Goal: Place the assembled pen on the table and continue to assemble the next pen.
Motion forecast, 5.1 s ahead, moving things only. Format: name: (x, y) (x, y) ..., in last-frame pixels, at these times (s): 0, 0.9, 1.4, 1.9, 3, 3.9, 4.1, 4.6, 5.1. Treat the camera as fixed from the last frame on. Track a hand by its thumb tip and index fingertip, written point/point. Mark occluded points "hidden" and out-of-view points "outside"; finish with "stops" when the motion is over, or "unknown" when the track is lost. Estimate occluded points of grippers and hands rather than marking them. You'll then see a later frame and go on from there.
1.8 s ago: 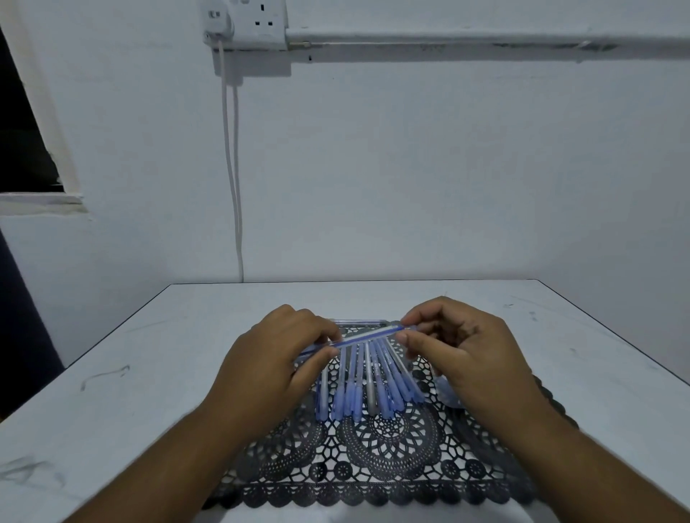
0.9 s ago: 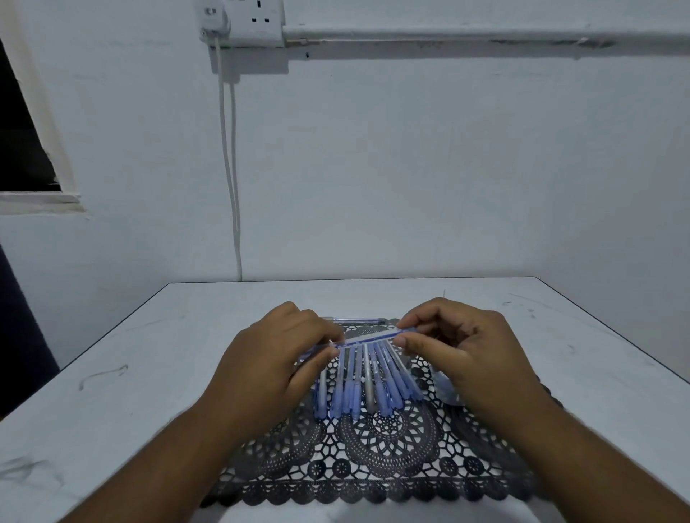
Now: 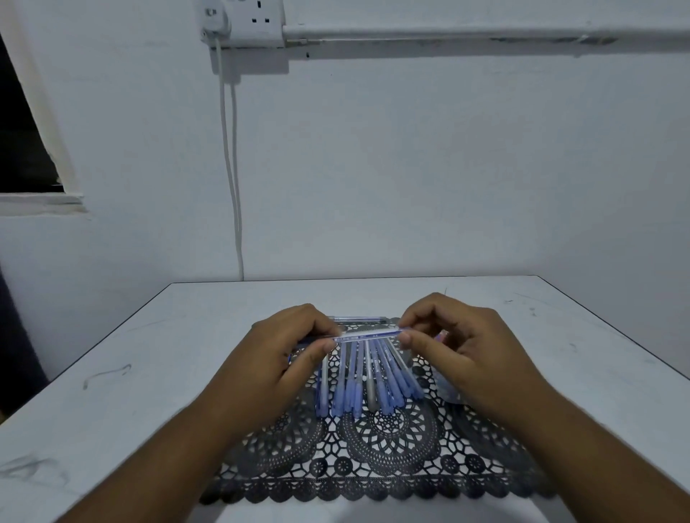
clear pen with blue cap: (325, 380) (325, 380) (325, 380) (325, 380) (325, 380) (318, 351) (339, 319) (357, 330) (355, 332)
left hand: (332, 337)/(342, 342) (337, 339)/(341, 343) (340, 337)/(341, 337) (337, 333)/(338, 324) (329, 368)/(304, 375) (321, 357)/(303, 370) (322, 330)/(312, 336) (337, 328)/(335, 331) (338, 325)/(331, 344)
right hand: (400, 334)/(401, 332) (405, 317)/(419, 363) (407, 323)/(410, 363) (404, 329)/(409, 363) (410, 331)/(430, 354) (395, 341)/(416, 365) (411, 315)/(398, 350) (407, 317)/(421, 362) (407, 322)/(407, 337)

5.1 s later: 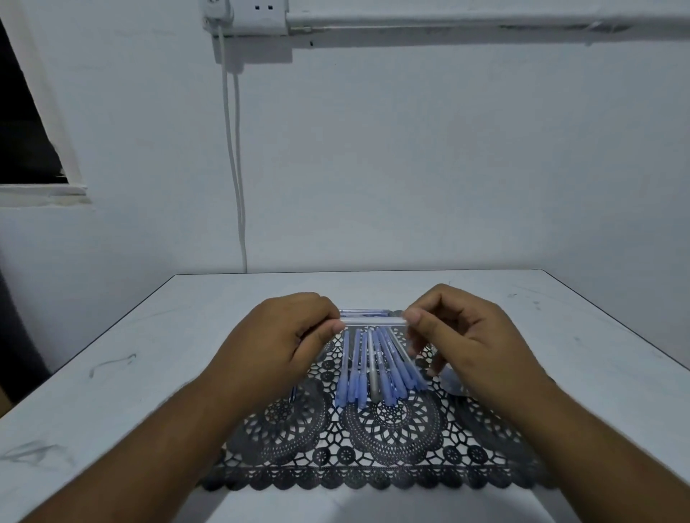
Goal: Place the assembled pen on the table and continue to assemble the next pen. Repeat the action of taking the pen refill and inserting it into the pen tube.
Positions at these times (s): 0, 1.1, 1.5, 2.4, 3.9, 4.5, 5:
clear pen with blue cap: (358, 321) (378, 403) (379, 415) (371, 429) (378, 421) (344, 329) (342, 335)
white pen refill: hidden (407, 275) (388, 300) (360, 322) (286, 385) stops
black pen refill: hidden hidden hidden hidden (465, 316) (431, 285) (436, 275)
left hand: (341, 315)/(334, 335) (371, 394)/(366, 392) (374, 408)/(369, 400) (339, 321)/(338, 325) (364, 416)/(350, 408) (331, 343)/(335, 335) (328, 346)/(334, 340)
right hand: (411, 313)/(411, 328) (464, 276)/(457, 276) (437, 294)/(433, 298) (403, 318)/(399, 319) (461, 311)/(480, 333) (422, 295)/(420, 304) (424, 293)/(415, 294)

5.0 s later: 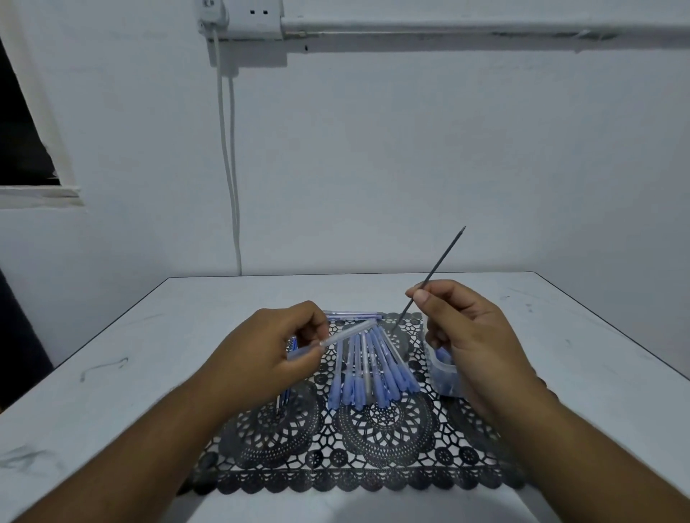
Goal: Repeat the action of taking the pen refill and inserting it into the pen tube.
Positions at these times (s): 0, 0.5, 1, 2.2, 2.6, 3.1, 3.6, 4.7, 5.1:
clear pen with blue cap: (335, 338) (320, 309) (305, 295) (339, 328) (328, 310) (334, 316) (345, 326) stops
black pen refill: (428, 278) (399, 305) (399, 306) (393, 315) (339, 304) (342, 314) (351, 325) stops
left hand: (322, 348)/(327, 343) (311, 320)/(315, 316) (289, 301)/(295, 296) (326, 334)/(331, 332) (323, 322)/(324, 320) (324, 323)/(326, 320) (335, 330)/(335, 327) (335, 327)/(333, 327) (335, 326)/(342, 319)
right hand: (417, 296)/(407, 296) (410, 313)/(413, 346) (419, 306)/(411, 332) (457, 277)/(433, 275) (415, 312)/(399, 318) (409, 316)/(385, 300) (400, 326)/(397, 321) (401, 320)/(411, 352) (398, 326)/(399, 335)

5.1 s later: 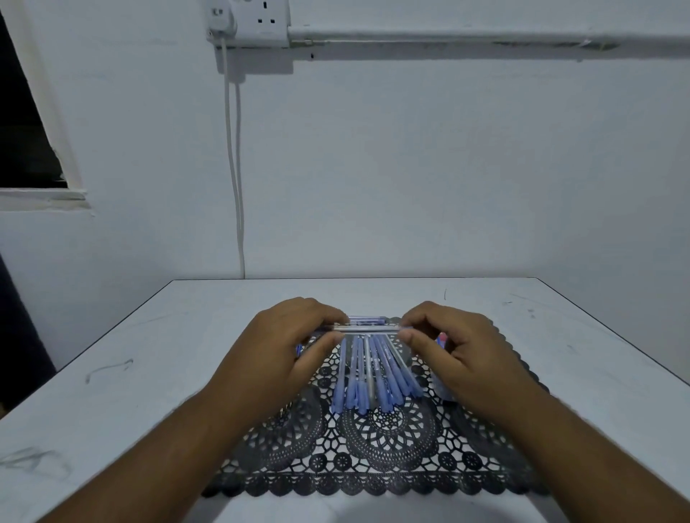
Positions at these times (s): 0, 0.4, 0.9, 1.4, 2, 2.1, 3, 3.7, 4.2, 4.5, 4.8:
clear blue pen: (341, 375) (341, 375) (341, 375) (341, 375) (357, 322) (365, 322) (356, 323) (353, 320) (326, 304) (351, 346) (391, 438)
blue pen refill: hidden hidden hidden hidden hidden hidden hidden hidden (418, 290) (422, 276) (399, 292)
left hand: (340, 331)/(346, 323) (344, 332)/(343, 327) (342, 317)/(341, 315) (347, 369)/(324, 374) (333, 328)/(335, 326) (336, 326)/(344, 324) (342, 319)/(338, 333) (337, 316)/(333, 332) (313, 305)/(312, 321) (337, 346)/(338, 350) (386, 426)/(376, 419)
right hand: (402, 331)/(403, 340) (404, 327)/(408, 352) (425, 312)/(427, 329) (423, 317)/(428, 338) (418, 303)/(397, 344) (423, 305)/(403, 356) (410, 326)/(403, 332) (410, 320)/(411, 322) (474, 283)/(473, 273) (477, 277)/(473, 273) (453, 287)/(450, 287)

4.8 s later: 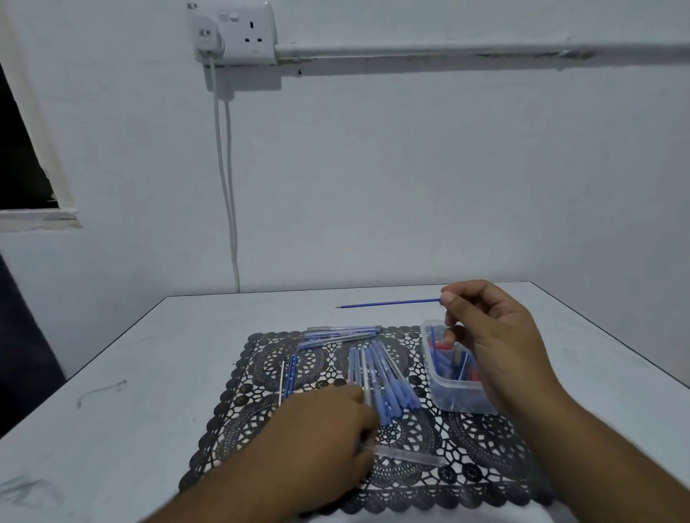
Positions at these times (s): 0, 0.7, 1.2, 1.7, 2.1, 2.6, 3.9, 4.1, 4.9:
clear blue pen: (388, 452) (377, 449) (377, 449) (377, 449) (377, 449) (377, 449) (379, 440) (363, 383) (353, 361)
blue pen refill: (390, 303) (371, 319) (340, 339) (330, 334) (311, 316) (253, 393) (268, 402) stops
blue pen refill: (433, 345) (433, 345) (433, 345) (433, 345) (433, 345) (433, 345) (428, 343) (444, 309) (451, 291)
left hand: (382, 440)/(373, 433) (367, 366)/(367, 342) (341, 342)/(339, 343) (339, 327)/(337, 332) (303, 331)/(307, 324) (264, 366)/(258, 382) (366, 437)/(363, 432) (354, 392)/(350, 395) (343, 374)/(342, 374)
right hand: (445, 295)/(441, 295) (427, 311)/(425, 313) (398, 329)/(397, 332) (394, 334)/(393, 333) (443, 298)/(442, 298) (445, 333)/(462, 356) (438, 345)/(444, 364) (443, 309)/(443, 323) (449, 294)/(443, 311)

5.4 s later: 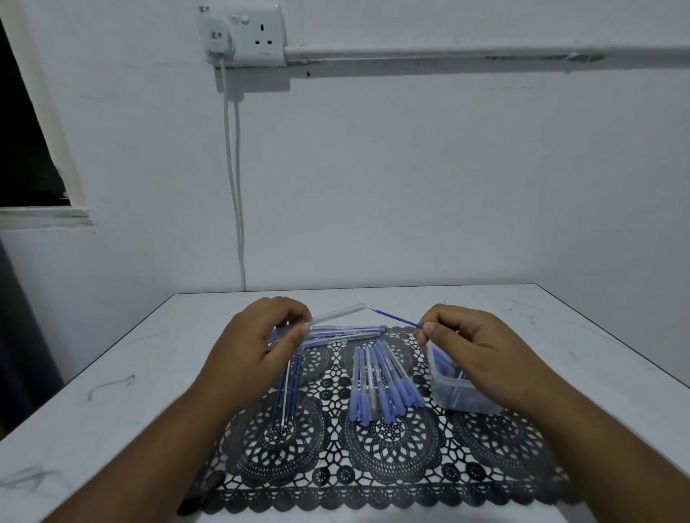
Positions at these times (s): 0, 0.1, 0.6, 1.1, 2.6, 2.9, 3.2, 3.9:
clear blue pen: (317, 320) (318, 322) (323, 325) (331, 340) (344, 335) (350, 338) (353, 340) (356, 339)
blue pen refill: (415, 325) (416, 326) (417, 331) (392, 348) (356, 331) (357, 336) (359, 339) (362, 338)
left hand: (303, 326)/(309, 325) (304, 327)/(310, 325) (307, 328)/(313, 327) (318, 337)/(322, 335) (332, 338)/(333, 340) (331, 344)/(334, 347) (333, 345)/(336, 349) (338, 346)/(342, 348)
right hand: (425, 321)/(416, 343) (426, 323)/(419, 346) (426, 327)/(423, 352) (420, 343)/(433, 368) (409, 330)/(399, 326) (408, 332)/(410, 324) (405, 335)/(403, 327) (407, 337)/(402, 328)

